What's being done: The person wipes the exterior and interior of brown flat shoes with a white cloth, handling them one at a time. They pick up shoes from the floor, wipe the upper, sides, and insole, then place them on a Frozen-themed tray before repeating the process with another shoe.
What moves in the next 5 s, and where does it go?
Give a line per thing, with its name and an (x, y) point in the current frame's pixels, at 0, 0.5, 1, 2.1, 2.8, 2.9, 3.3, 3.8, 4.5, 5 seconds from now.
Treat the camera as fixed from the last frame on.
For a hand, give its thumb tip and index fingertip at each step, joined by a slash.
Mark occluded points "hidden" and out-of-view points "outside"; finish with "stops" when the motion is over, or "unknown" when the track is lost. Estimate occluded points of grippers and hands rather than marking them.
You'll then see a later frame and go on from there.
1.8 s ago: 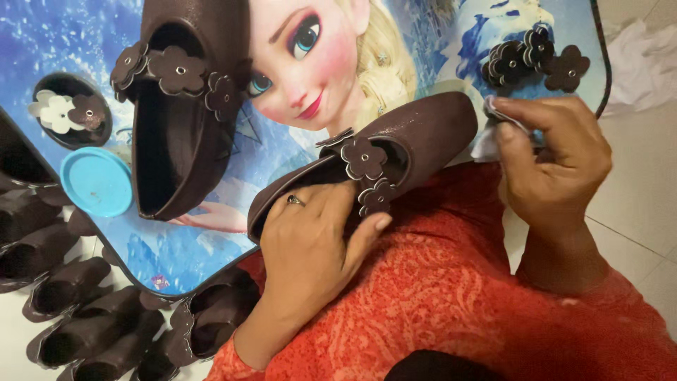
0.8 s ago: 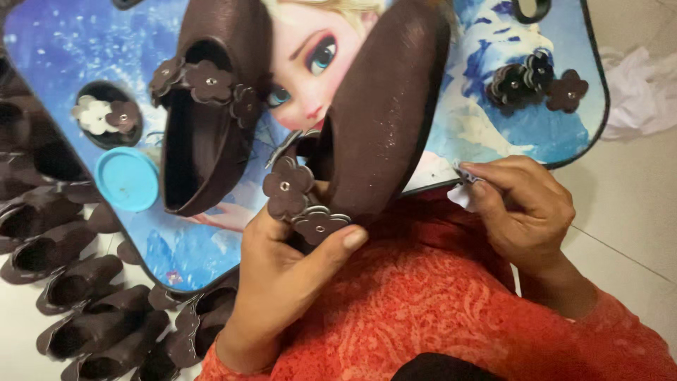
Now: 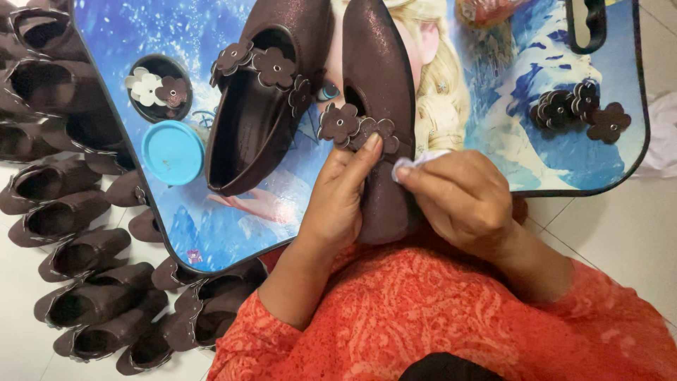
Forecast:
brown flat shoe with flower strap: (379, 122) (384, 126) (392, 128) (410, 120) (391, 99) (397, 98) (412, 46) outside (394, 37) (394, 37)
small white wiping cloth: (408, 166) (410, 195) (429, 226) (404, 245) (453, 204) (461, 207) (461, 200) (456, 180) outside hidden
plastic bottle with red label and yellow cap: (489, 11) (489, 11) (489, 11) (489, 11) (489, 11) (489, 11) (489, 11) (489, 11) outside outside
left hand: (372, 141)/(387, 125) (375, 141)/(396, 130) (387, 145)/(397, 157) (399, 245)/(403, 202) (412, 228)/(411, 193) (422, 232)/(416, 193) (428, 183)/(430, 159) (400, 49)/outside (273, 181)/(239, 142) (270, 173)/(239, 141)
right hand: (413, 176)/(407, 167) (426, 209)/(416, 196) (431, 234)/(427, 221) (413, 248)/(404, 240) (456, 200)/(468, 201) (462, 203)/(468, 210) (471, 190)/(476, 192) (468, 166)/(473, 163) outside unknown

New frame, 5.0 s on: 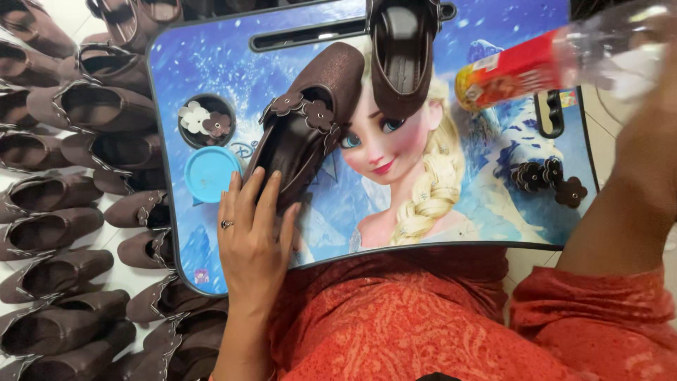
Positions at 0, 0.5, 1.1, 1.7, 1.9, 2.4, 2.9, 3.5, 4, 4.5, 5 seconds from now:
brown flat shoe with flower strap: (305, 125) (308, 135) (344, 195) (339, 192) (339, 192) (336, 189) (331, 188) (342, 193) (344, 195) (314, 197) (308, 193)
small white wiping cloth: hidden hidden hidden (391, 224) (335, 224) (343, 208) hidden hidden (432, 188) (364, 193) (317, 224)
plastic bottle with red label and yellow cap: (581, 93) (607, 127) (505, 103) stops
left hand: (293, 207)/(274, 176) (305, 211)/(293, 199) (340, 269)/(324, 255) (349, 284)/(309, 232) (383, 309)/(315, 239) (384, 299)/(318, 235) (385, 303)/(303, 232) (385, 302)/(309, 228) (382, 305)/(319, 242) (287, 287)/(288, 263) (280, 284)/(287, 257)

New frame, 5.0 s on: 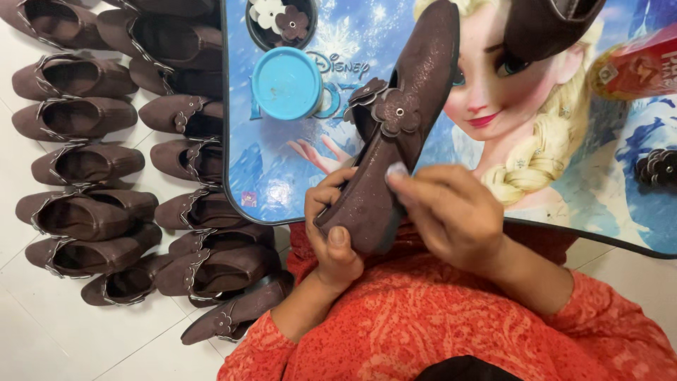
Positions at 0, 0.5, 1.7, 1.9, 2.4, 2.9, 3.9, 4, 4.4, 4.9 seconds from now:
brown flat shoe with flower strap: (394, 132) (411, 129) (374, 123) (369, 120) (383, 157) (384, 159) (359, 147) stops
small white wiping cloth: (397, 173) (383, 210) (448, 95) (407, 127) (487, 147) (501, 121) (439, 162) (438, 161) (439, 164) (434, 166)
left hand: (343, 231)/(344, 201) (366, 231)/(357, 203) (308, 203)/(336, 171) (308, 204)/(336, 171) (338, 249)/(315, 210) (352, 243)/(299, 172) (267, 179)/(295, 167) stops
right hand: (409, 191)/(400, 172) (415, 230)/(392, 209) (447, 107)/(448, 93) (414, 140)/(409, 124) (491, 142)/(488, 134) (491, 120)/(495, 112) (439, 118)/(436, 118) (436, 120)/(436, 119) (436, 122)/(435, 118) (437, 128)/(438, 119)

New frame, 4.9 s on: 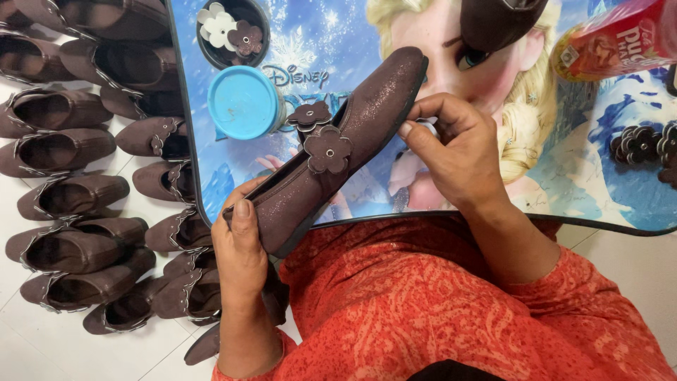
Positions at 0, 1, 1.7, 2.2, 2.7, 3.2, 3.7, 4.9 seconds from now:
brown flat shoe with flower strap: (330, 156) (332, 154) (335, 155) (335, 155) (337, 157) (334, 156) (335, 156) (354, 163)
small white wiping cloth: (407, 167) (436, 139) (474, 108) (440, 128) (424, 158) (429, 146) (430, 150) (451, 150)
left hand: (239, 201)/(268, 182) (243, 202)/(269, 183) (245, 200)/(268, 181) (246, 203)/(269, 181) (251, 203)/(269, 182) (249, 204)/(269, 182) (253, 202)/(268, 182) (297, 241)/(278, 194)
right hand: (405, 128)/(406, 119) (408, 129)/(413, 129) (469, 116)/(476, 93) (453, 95)/(448, 84) (420, 119)/(417, 111) (435, 105)/(422, 110) (430, 98)/(421, 110) (476, 113)/(465, 108)

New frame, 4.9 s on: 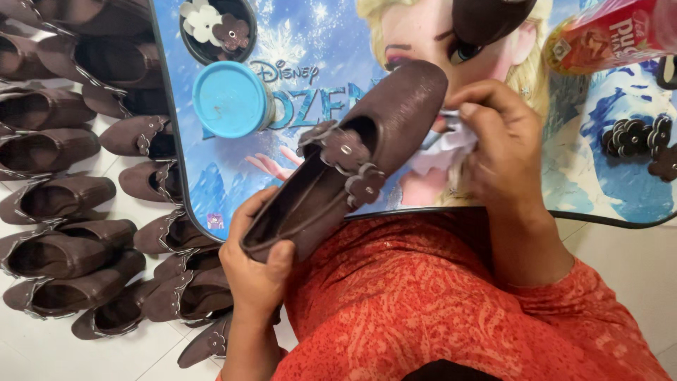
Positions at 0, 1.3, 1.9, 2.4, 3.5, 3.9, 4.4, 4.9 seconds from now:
brown flat shoe with flower strap: (347, 161) (393, 204) (389, 205) (371, 187) (347, 174) (335, 193) (384, 185) (413, 183)
small white wiping cloth: (444, 146) (479, 152) (405, 193) (616, 148) outside hidden hidden hidden
plastic bottle with red label and yellow cap: (618, 37) (618, 37) (618, 37) (618, 37) outside outside (656, 40) (667, 44)
left hand: (290, 241)/(270, 193) (329, 282)/(287, 222) (339, 270)/(299, 219) (286, 240)/(279, 190) (284, 212)/(240, 177) (262, 222)/(235, 165) (316, 146)/(333, 85) (351, 126)/(377, 81)
right hand: (470, 108)/(458, 103) (492, 130)/(496, 126) (423, 190)/(418, 184) (668, 112)/(667, 95) outside outside outside (654, 124)/(671, 109)

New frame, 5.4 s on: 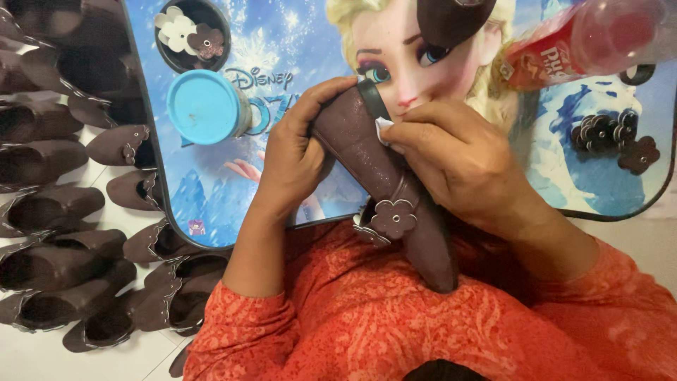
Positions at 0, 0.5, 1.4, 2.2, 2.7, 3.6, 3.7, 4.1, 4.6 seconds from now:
small white wiping cloth: (385, 130) (426, 164) (428, 168) (461, 247) (458, 245) (455, 245) (454, 246) (451, 238) (459, 250)
left hand: (324, 130)/(350, 83) (326, 133)/(351, 90) (334, 131)/(352, 88) (284, 216)/(268, 199) (269, 286)/(258, 309) (280, 292)/(282, 319) (277, 285)/(276, 310) (389, 222)/(360, 213) (402, 219)/(388, 212)
right hand: (399, 145)/(391, 129) (429, 188)/(424, 173) (449, 200)/(431, 176) (480, 282)/(466, 255) (469, 274)/(460, 251) (467, 270)/(458, 251) (466, 269)/(457, 250) (457, 252)/(452, 237) (466, 264)/(464, 253)

